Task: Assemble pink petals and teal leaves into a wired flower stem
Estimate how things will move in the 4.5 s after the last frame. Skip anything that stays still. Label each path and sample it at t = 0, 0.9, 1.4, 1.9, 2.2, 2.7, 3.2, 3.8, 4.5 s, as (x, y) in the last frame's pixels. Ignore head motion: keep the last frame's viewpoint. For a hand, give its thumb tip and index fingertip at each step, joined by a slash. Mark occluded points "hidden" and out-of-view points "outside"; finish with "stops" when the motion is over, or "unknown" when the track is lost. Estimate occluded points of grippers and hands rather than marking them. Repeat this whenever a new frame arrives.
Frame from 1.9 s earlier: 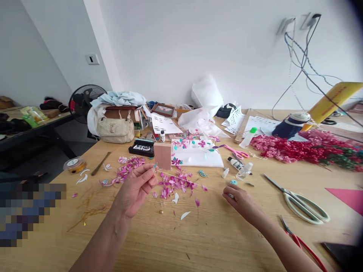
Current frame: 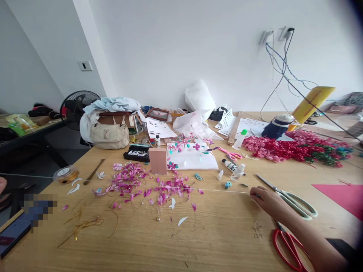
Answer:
teal thread-wrapped leaf on wire: hidden hidden hidden (94, 171) (153, 173) (158, 175) (162, 174) (162, 173) (166, 185)
right hand: (251, 194)/(252, 199) (262, 200)/(258, 204) unknown

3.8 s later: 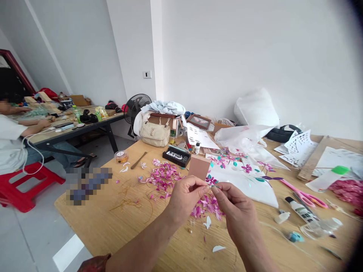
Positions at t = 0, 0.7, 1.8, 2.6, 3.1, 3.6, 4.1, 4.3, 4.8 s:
teal thread-wrapped leaf on wire: (212, 186) (218, 201) (222, 207) (222, 212) (222, 213) (220, 212) (217, 210) (222, 214) (226, 219)
left hand: (209, 187)/(209, 191) (217, 200)/(213, 204) (220, 207)/(217, 210) (219, 209)/(220, 214) (218, 210)/(219, 215) (218, 210)/(217, 214) (218, 211)/(216, 214) (220, 213)/(218, 217) (224, 217)/(221, 221)
right hand: (213, 188)/(211, 192) (217, 197)/(213, 206) (222, 211)/(216, 218) (229, 207)/(222, 214) (228, 206)/(221, 215) (228, 209)/(220, 216) (226, 212)/(220, 221) (225, 204)/(219, 211) (228, 207)/(222, 217)

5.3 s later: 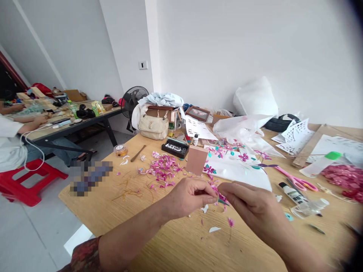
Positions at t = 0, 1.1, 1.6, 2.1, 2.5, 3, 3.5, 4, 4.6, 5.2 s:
teal thread-wrapped leaf on wire: (222, 202) (221, 197) (216, 194) (220, 188) (215, 185) (212, 184) (218, 192) (220, 194) (217, 192) (217, 193)
left hand: (218, 200)/(218, 203) (217, 197)/(216, 199) (216, 194)/(218, 198) (218, 188)/(215, 192) (214, 187)/(216, 190) (208, 185)/(209, 186) (214, 193)/(213, 194) (217, 194)/(215, 195) (214, 193)/(212, 194) (212, 193)/(211, 196)

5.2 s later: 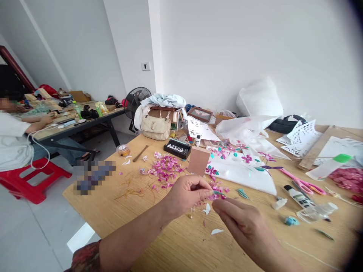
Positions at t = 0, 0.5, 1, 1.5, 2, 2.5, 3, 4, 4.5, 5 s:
teal thread-wrapped leaf on wire: (219, 194) (220, 194) (219, 193) (220, 194) (219, 195) (218, 201) (218, 203) (219, 205) (220, 204) (220, 207)
left hand: (215, 194)/(213, 197) (216, 195)/(214, 197) (217, 193)/(213, 195) (218, 194)/(213, 197) (217, 196)/(213, 198) (216, 200)/(211, 202) (215, 201)/(211, 203) (214, 203)/(212, 205) (215, 202)/(213, 205) (216, 205)/(213, 207)
right hand: (221, 206)/(214, 213) (222, 205)/(215, 210) (223, 203)/(215, 210) (222, 202)/(214, 208) (222, 200)/(215, 207) (221, 198)/(218, 208) (223, 195)/(218, 204) unknown

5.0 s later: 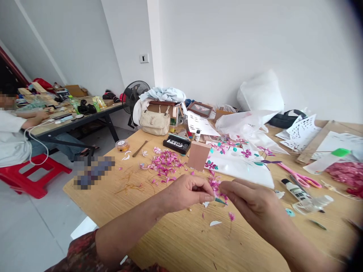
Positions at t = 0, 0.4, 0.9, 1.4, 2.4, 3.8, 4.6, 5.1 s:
teal thread-wrapped leaf on wire: (220, 201) (214, 194) (215, 188) (218, 188) (210, 182) (220, 192) (216, 195) (214, 192)
left hand: (216, 199)/(213, 201) (215, 195)/(214, 198) (209, 188)/(211, 191) (215, 188)/(211, 190) (208, 182)/(210, 184) (216, 191)/(213, 193) (214, 194)/(215, 198) (213, 193)/(214, 196)
right hand: (226, 190)/(220, 197) (222, 196)/(216, 204) (213, 198)/(208, 204) (215, 184)/(214, 191) (213, 187)/(210, 194) (219, 191)/(216, 201) (223, 194)/(218, 202) (222, 193)/(216, 202)

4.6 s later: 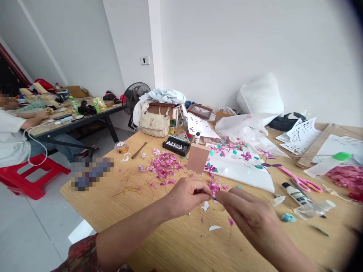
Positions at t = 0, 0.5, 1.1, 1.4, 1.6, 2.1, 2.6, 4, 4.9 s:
teal thread-wrapped leaf on wire: (215, 199) (213, 196) (217, 195) (213, 181) (220, 197) (223, 199) (222, 197) (215, 180) (226, 200)
left hand: (213, 198)/(214, 202) (212, 196)/(213, 200) (212, 193)/(213, 197) (210, 183)/(209, 184) (215, 195)/(215, 197) (219, 197)/(219, 199) (218, 195)/(219, 198) (213, 181)/(211, 183) (221, 198)/(219, 200)
right hand: (222, 198)/(217, 206) (221, 197)/(215, 206) (222, 185)/(216, 193) (214, 190)/(211, 202) (221, 187)/(217, 197) (225, 190)/(222, 201) (224, 190)/(220, 199) (217, 192)/(215, 204) (221, 188)/(217, 196)

